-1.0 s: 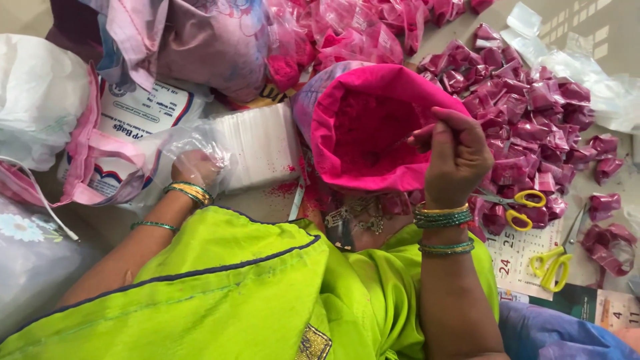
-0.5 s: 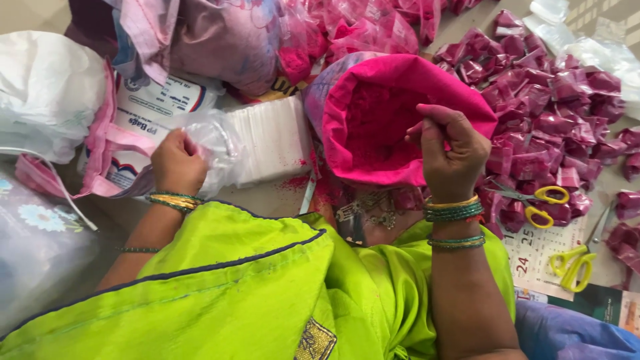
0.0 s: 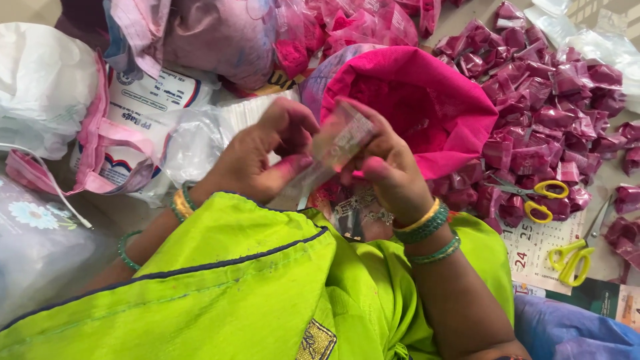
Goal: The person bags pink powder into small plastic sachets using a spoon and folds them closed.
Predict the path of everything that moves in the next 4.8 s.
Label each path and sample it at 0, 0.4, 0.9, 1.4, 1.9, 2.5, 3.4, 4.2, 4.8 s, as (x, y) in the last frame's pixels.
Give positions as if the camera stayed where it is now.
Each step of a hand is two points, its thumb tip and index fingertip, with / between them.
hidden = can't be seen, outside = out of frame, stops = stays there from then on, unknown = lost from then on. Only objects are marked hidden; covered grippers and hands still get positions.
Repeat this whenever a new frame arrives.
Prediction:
small clear plastic sachet: (333, 148) (341, 134) (326, 151) (323, 209) (319, 211) (306, 212) (318, 186) (316, 181) (325, 192)
left hand: (309, 163)/(312, 130) (300, 156)/(308, 149) (288, 153)/(287, 171) (297, 176)/(294, 187) (305, 183)/(301, 190) (302, 193)/(298, 184) (309, 222)/(330, 151) (325, 205)/(316, 143) (322, 199)/(310, 145)
right hand: (368, 163)/(347, 111) (371, 127)/(372, 122) (355, 138)/(347, 141) (318, 193)/(297, 177) (330, 210)/(326, 200) (325, 223)/(320, 210) (336, 208)/(296, 197) (430, 120)/(439, 105) (404, 117)/(419, 119)

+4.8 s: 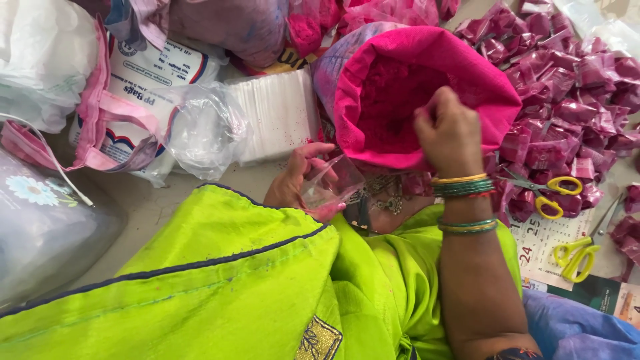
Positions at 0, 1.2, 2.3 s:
small clear plastic sachet: (332, 183) (327, 143) (322, 170)
left hand: (328, 190)/(319, 133) (336, 176)/(318, 120) (334, 194)/(316, 145)
right hand: (419, 109)/(434, 111) (461, 95)/(469, 97) (415, 111)/(428, 116)

